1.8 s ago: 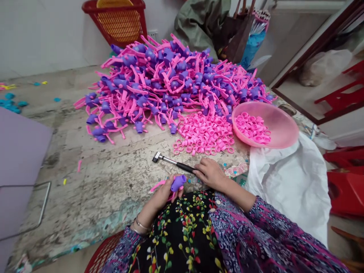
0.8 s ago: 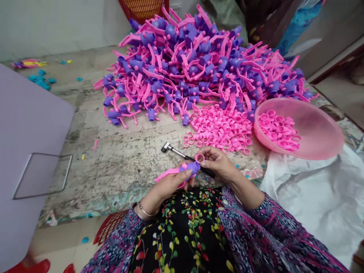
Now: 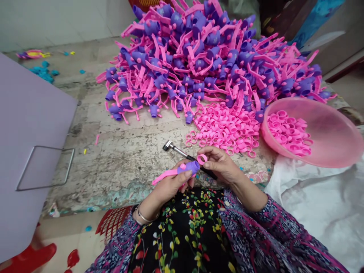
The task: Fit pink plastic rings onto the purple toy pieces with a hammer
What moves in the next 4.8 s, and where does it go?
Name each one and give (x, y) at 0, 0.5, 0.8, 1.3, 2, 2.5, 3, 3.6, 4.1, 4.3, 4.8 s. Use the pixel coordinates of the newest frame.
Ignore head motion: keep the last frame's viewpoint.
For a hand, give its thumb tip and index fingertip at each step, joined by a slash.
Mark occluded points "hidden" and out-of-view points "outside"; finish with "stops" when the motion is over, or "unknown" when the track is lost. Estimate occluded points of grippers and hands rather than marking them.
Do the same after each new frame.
purple toy piece with pink arms: (189, 168) (184, 170) (182, 173) (185, 173) (186, 171) (207, 155) (186, 183) (181, 173) stops
pink plastic ring: (202, 159) (194, 167) (193, 170) (195, 166) (198, 166) (221, 152) (202, 184) (192, 171) stops
left hand: (190, 170)/(195, 171) (189, 174)/(192, 168) (187, 177)/(189, 165) (194, 179)/(189, 167) (186, 167)/(180, 148) (166, 167)/(166, 153) (170, 194)/(181, 193) (182, 164)/(187, 182) (180, 165)/(187, 182) (180, 167)/(188, 184) (180, 169)/(188, 181)
right hand: (203, 166)/(201, 153) (194, 176)/(189, 164) (193, 176)/(187, 166) (195, 170)/(192, 162) (195, 170)/(193, 162) (217, 155)/(217, 145) (200, 190)/(190, 184) (193, 179)/(183, 168) (189, 178)/(186, 163) (189, 179)/(186, 165) (189, 179)/(187, 168)

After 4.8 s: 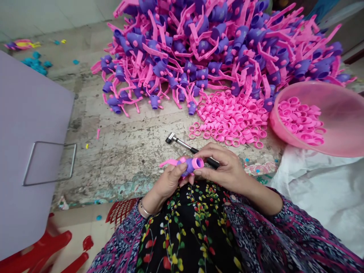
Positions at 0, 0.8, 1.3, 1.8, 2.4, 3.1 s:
pink plastic ring: (198, 163) (197, 168) (198, 169) (198, 168) (199, 165) (204, 168)
left hand: (185, 162)/(193, 173) (186, 161)/(188, 187) (186, 161)/(192, 186) (187, 160)/(192, 184) (188, 161)/(192, 186) (193, 166)/(194, 178)
right hand: (195, 172)/(193, 160) (194, 178)/(193, 166) (195, 179)/(193, 169) (196, 177)/(193, 166) (198, 174)/(195, 163) (199, 136)/(187, 149)

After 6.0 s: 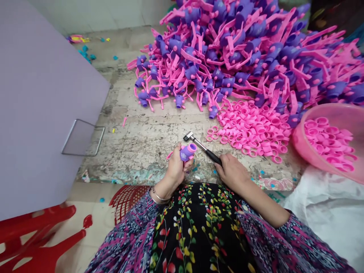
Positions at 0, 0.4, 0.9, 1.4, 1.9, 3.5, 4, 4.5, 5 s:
small hammer with black handle: (206, 151) (214, 138) (199, 146) (228, 129) (206, 142) (209, 154) stops
purple toy piece with pink arms: (186, 153) (174, 139) (174, 136) (174, 131) (170, 134) outside hidden hidden hidden
pink plastic ring: (192, 148) (177, 132) (178, 130) (177, 126) (175, 129) outside hidden hidden hidden
left hand: (180, 141)/(190, 157) (168, 134)/(177, 143) (169, 131)/(176, 139) (169, 128)/(175, 137) (167, 129)/(173, 138) (220, 172)/(217, 154) (216, 165)/(218, 154) (215, 169)/(217, 161) (215, 172)/(218, 159)
right hand: (217, 163)/(219, 160) (225, 159)/(220, 144) (217, 161)/(210, 148) (225, 154)/(222, 137) (216, 157)/(212, 146) outside/(353, 192) unknown

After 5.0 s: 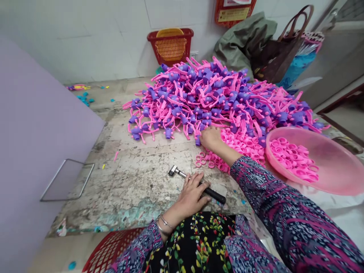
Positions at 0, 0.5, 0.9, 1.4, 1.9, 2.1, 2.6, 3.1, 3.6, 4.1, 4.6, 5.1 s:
purple toy piece with pink arms: hidden (201, 132) (180, 160) (193, 173) (197, 177) (196, 185) (206, 178) (191, 200) (190, 194) (181, 187) (181, 186) (178, 190)
left hand: (209, 199)/(210, 184) (205, 188)/(206, 177) (189, 161)/(191, 160) (202, 178)/(198, 169) (193, 182)/(192, 161) (194, 193)/(194, 163) (188, 189)/(190, 181) (183, 187)/(193, 207) (188, 177)/(193, 202) (180, 175)/(193, 182) (180, 174)/(187, 181) (178, 176)/(182, 189)
right hand: (200, 136)/(204, 136) (210, 149)/(212, 152) (197, 191)/(195, 190) (206, 178)/(203, 169) (200, 184)/(198, 171) (201, 194)/(193, 181) (204, 181)/(205, 172) (192, 208)/(188, 193) (191, 199)/(189, 187) (200, 166)/(198, 167) (198, 182)/(198, 174) (200, 185)/(200, 175)

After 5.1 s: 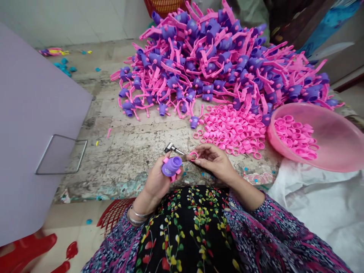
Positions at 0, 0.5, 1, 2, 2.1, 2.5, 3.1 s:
purple toy piece with pink arms: (171, 166) (171, 165) (178, 169) (187, 172) (189, 173) (181, 168) (182, 165)
pink plastic ring: (193, 155) (200, 152) (205, 156) (199, 161) (198, 161) (194, 158) (202, 156)
left hand: (172, 152)/(175, 165) (174, 152)/(183, 164) (175, 152)/(191, 165) (182, 157)/(195, 161) (185, 159)/(196, 162) (178, 153)/(189, 160) (179, 151)/(190, 168)
right hand: (195, 161)/(196, 151) (204, 154)/(201, 149) (209, 157)/(200, 152) (199, 155)/(199, 159) (197, 156)/(199, 158) (195, 164)/(194, 154) (203, 160)/(202, 153)

